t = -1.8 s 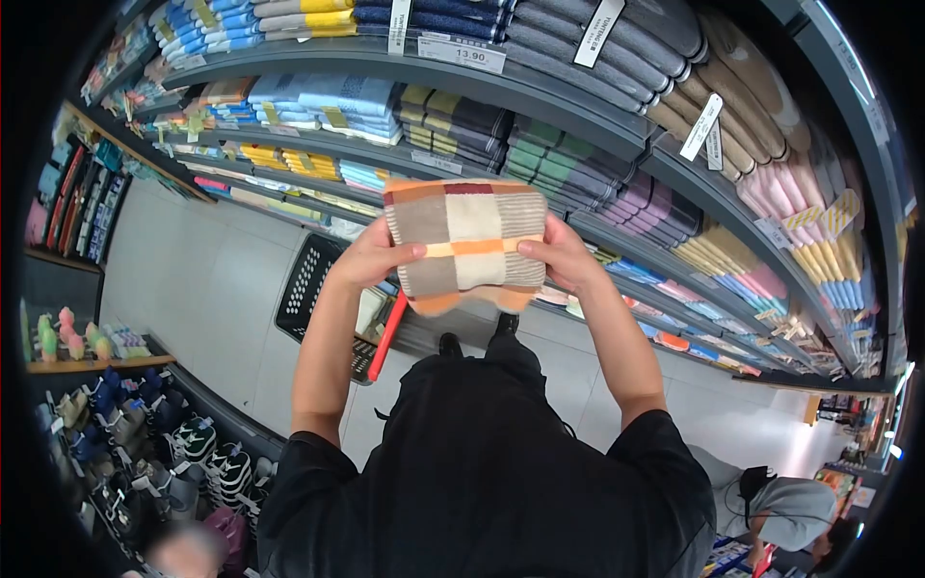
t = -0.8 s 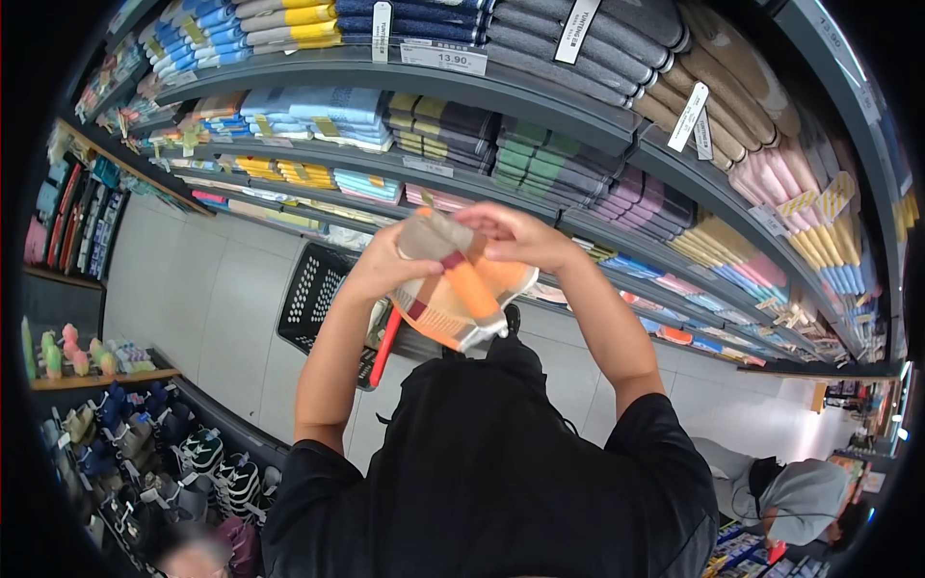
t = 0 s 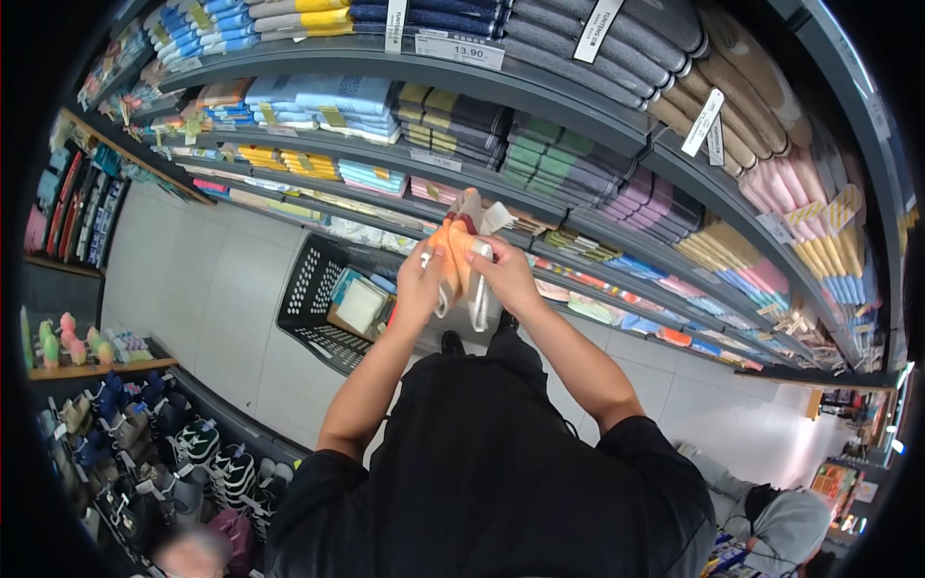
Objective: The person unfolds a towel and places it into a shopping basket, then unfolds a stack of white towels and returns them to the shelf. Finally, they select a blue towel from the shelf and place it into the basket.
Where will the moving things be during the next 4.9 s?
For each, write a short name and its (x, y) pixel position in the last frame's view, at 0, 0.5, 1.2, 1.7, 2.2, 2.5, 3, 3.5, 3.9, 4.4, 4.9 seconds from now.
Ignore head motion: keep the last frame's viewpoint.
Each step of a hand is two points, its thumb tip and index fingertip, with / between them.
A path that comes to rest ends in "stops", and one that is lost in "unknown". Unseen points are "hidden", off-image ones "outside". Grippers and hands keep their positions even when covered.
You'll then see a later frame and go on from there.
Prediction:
orange plaid towel: (461, 257) (458, 233) (453, 262) (476, 253) (488, 285) (489, 279) (494, 298) (523, 240) (527, 228) stops
left hand: (440, 249)/(443, 243) (455, 246)/(454, 239) (401, 228)/(430, 229) (452, 284)/(460, 260) (465, 287)/(465, 259) (470, 271)/(475, 261) (489, 287)/(498, 276) (503, 242)/(502, 227) (503, 181)/(498, 176) (499, 203)/(492, 205) (503, 205)/(499, 203)
right hand: (466, 256)/(466, 241) (454, 274)/(451, 240) (487, 266)/(473, 245) (526, 260)/(496, 273) (510, 275)/(504, 259) (514, 272)/(508, 258) (517, 274)/(505, 262) (558, 228)/(552, 224) (566, 207)/(553, 208) (561, 194)/(553, 193) (563, 198)/(558, 195)

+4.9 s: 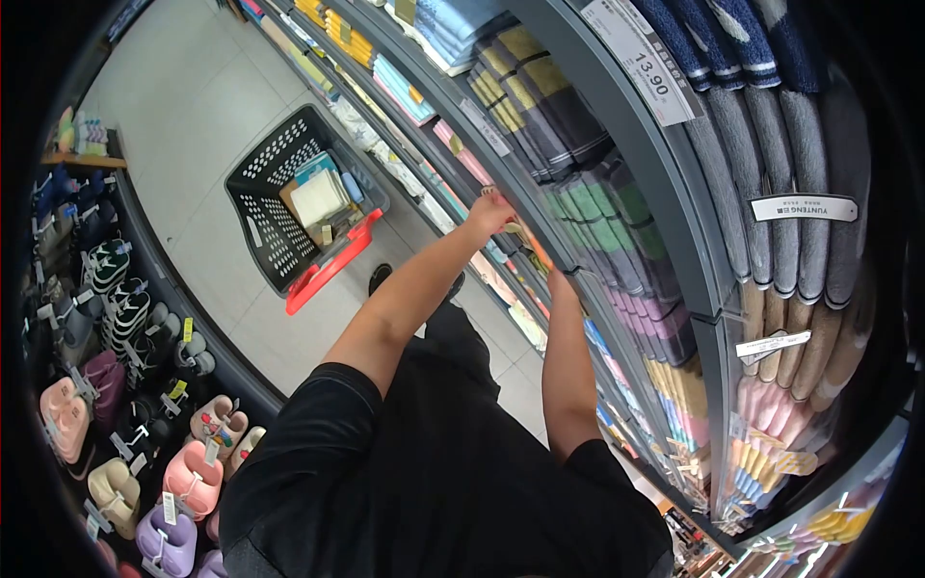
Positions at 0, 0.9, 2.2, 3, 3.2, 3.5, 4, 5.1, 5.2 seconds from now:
orange plaid towel: (529, 246) (524, 241) (502, 207) (502, 207) (502, 207) (502, 207) hidden hidden hidden
black shopping basket with red handle: (305, 199) (305, 199) (297, 200) (284, 181) (274, 169) (258, 145) (239, 125) (211, 81) (210, 79)
left hand: (518, 210)/(515, 204) (530, 218)/(525, 221) (340, 287)/(328, 260) (306, 256)/(293, 240) (278, 243)/(269, 244) (255, 202)/(249, 203) (231, 159)/(226, 163) (188, 97)/(184, 99) (185, 94)/(182, 98)
right hand: (579, 241)/(576, 232) (527, 250)/(543, 236) (525, 247)/(532, 236) (329, 231)/(321, 223) (311, 206)/(304, 202) (286, 160)/(281, 159) (248, 142)/(251, 136) (203, 82)/(208, 82) (201, 79)/(206, 78)

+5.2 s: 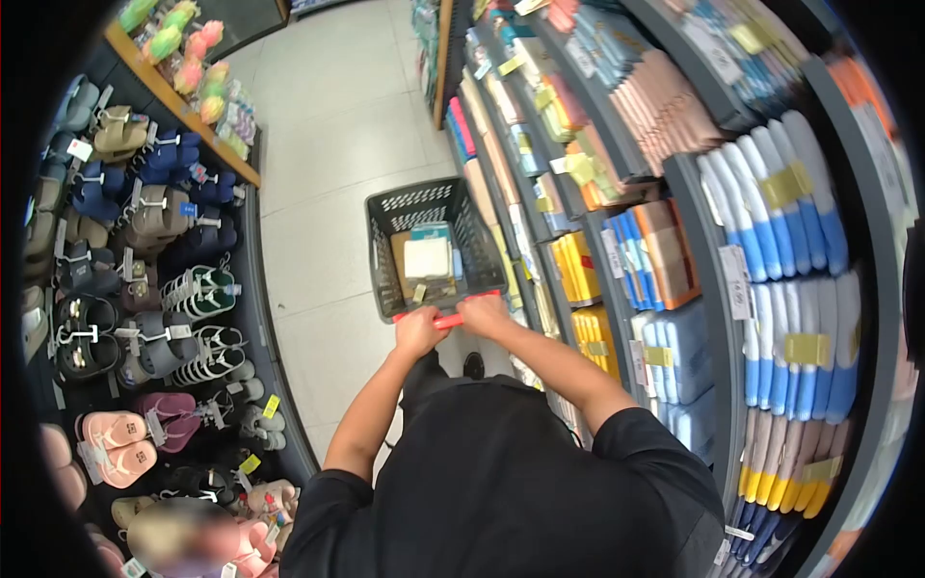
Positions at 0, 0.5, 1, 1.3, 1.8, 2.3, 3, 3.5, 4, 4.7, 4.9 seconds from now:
black shopping basket with red handle: (432, 250) (432, 246) (430, 245) (428, 238) (425, 230) (424, 227) (424, 227) (428, 231) (441, 260) (448, 294) (448, 292)
left hand: (448, 326)/(438, 320) (445, 332)/(435, 325) (446, 325)/(434, 320) (443, 314)/(432, 310) (437, 304)/(426, 298) (437, 300)/(427, 294) (436, 299)/(428, 292) (444, 295)/(437, 286) (456, 325)/(448, 317) (466, 377)/(460, 369) (467, 378)/(461, 371)
right hand: (466, 316)/(470, 315) (462, 317)/(467, 315) (461, 314)/(468, 311) (461, 304)/(465, 301) (454, 291)/(456, 288) (452, 287)/(455, 284) (452, 286)/(456, 283) (456, 282)/(457, 278) (486, 317)/(484, 308) (488, 373)/(485, 364) (486, 373)/(485, 363)

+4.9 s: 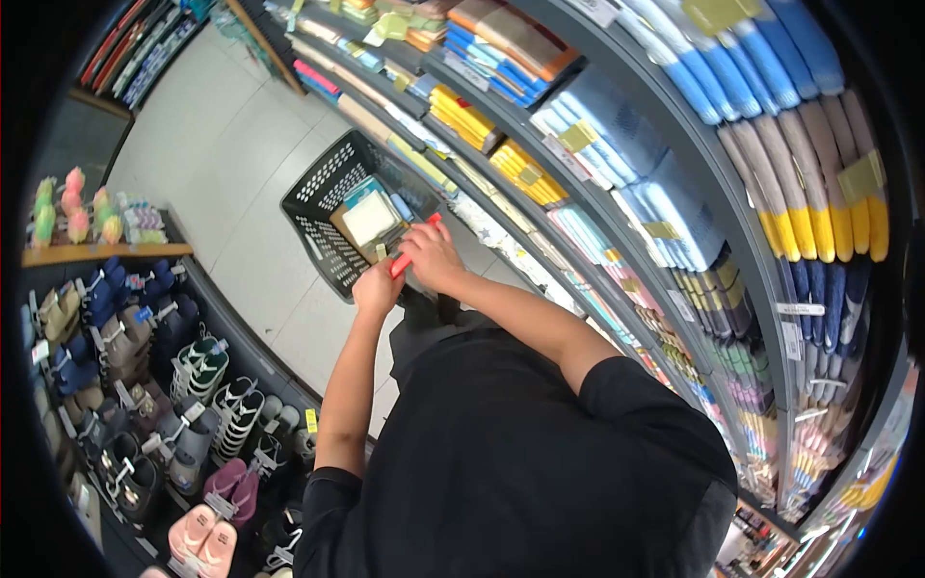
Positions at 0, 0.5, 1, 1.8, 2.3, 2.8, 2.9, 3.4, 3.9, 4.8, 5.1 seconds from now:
black shopping basket with red handle: (363, 214) (350, 216) (337, 213) (314, 201) (338, 190) stops
stack of white towels: (370, 218) (370, 218) (370, 218) (370, 218) (370, 218) (370, 218) (361, 211) (364, 215) (360, 211) (342, 194) (320, 181)
left hand: (401, 275)/(393, 272) (398, 276)/(388, 274) (387, 272)/(377, 269) (360, 271)/(356, 266) (348, 236)/(352, 240) (346, 224)/(348, 227) (346, 226)/(348, 228) (352, 222)/(355, 224) (348, 220)/(351, 222) (350, 215)/(353, 216) (317, 199)/(322, 199)
right hand: (413, 258)/(406, 250) (413, 260)/(399, 250) (406, 251)/(390, 242) (385, 248)/(379, 242) (362, 215)/(368, 211) (374, 213)/(392, 206) (370, 212)/(391, 206) (372, 215)/(392, 206) (382, 199)/(388, 198) (355, 189)/(350, 184) (336, 177)/(329, 175)

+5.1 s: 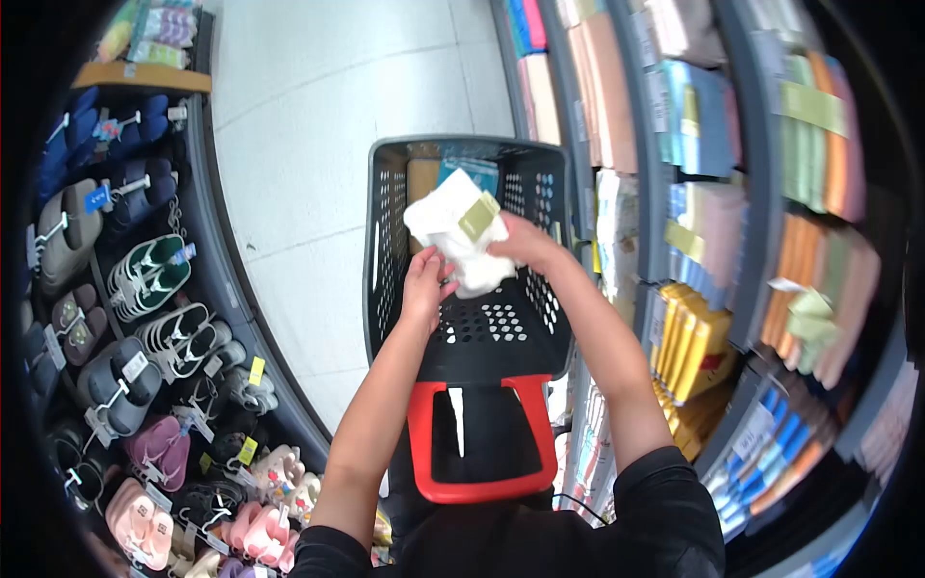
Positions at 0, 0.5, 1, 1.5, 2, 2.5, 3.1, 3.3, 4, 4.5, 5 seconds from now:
stack of white towels: (460, 231) (477, 463) (508, 528) (524, 514) (519, 531) (550, 548) (585, 518) (570, 522) (583, 523) (588, 532) (636, 561)
left hand: (436, 257)/(439, 250) (443, 437)/(495, 394) (452, 538)/(520, 486) (487, 522)/(506, 469) (507, 532)/(528, 492) (568, 543)/(571, 507) (579, 479)/(593, 476) (563, 497)/(579, 490) (593, 514)/(604, 506) (587, 508)/(596, 502) (610, 574)/(609, 545)
right hand: (490, 253)/(476, 224) (497, 536)/(491, 524) (576, 576)/(573, 519) (567, 552)/(592, 506) (584, 540)/(599, 493) (600, 541)/(605, 508) (657, 534)/(634, 511) (659, 525)/(622, 495) (645, 504)/(639, 489) (659, 528)/(641, 507) (647, 572)/(671, 540)

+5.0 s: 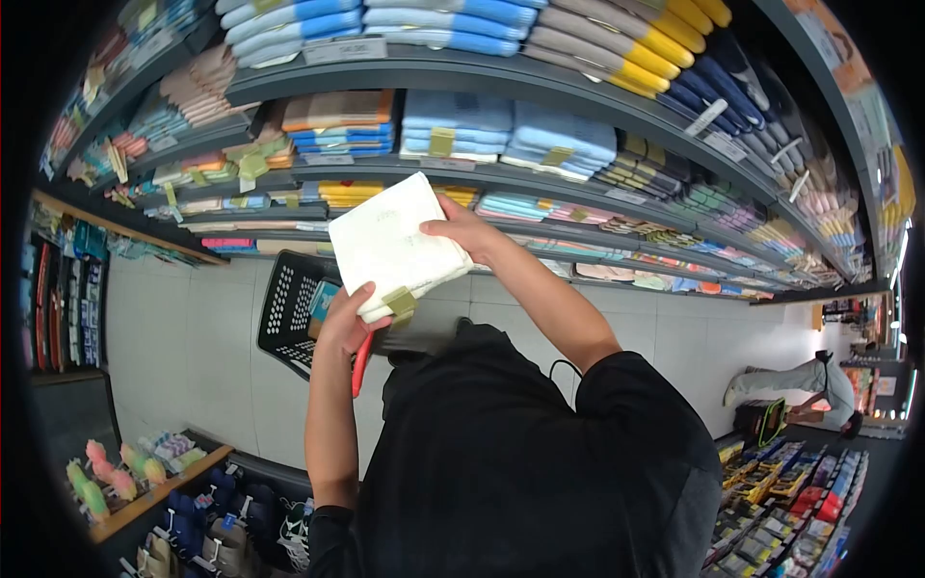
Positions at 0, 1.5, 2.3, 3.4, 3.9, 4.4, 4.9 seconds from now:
stack of white towels: (399, 246) (473, 247) (444, 222) (468, 219) (432, 144) (458, 111) (463, 116)
left hand: (365, 280)/(371, 275) (410, 244)/(426, 238) (404, 253)/(408, 235) (421, 244)/(426, 231) (361, 153)/(385, 143) (407, 64)/(422, 64) (417, 75)/(408, 63)
right hand: (420, 229)/(416, 201) (506, 227)/(482, 203) (511, 173)/(472, 189) (498, 195)/(479, 192) (465, 106)/(446, 120) (523, 51)/(508, 61) (534, 56)/(522, 64)

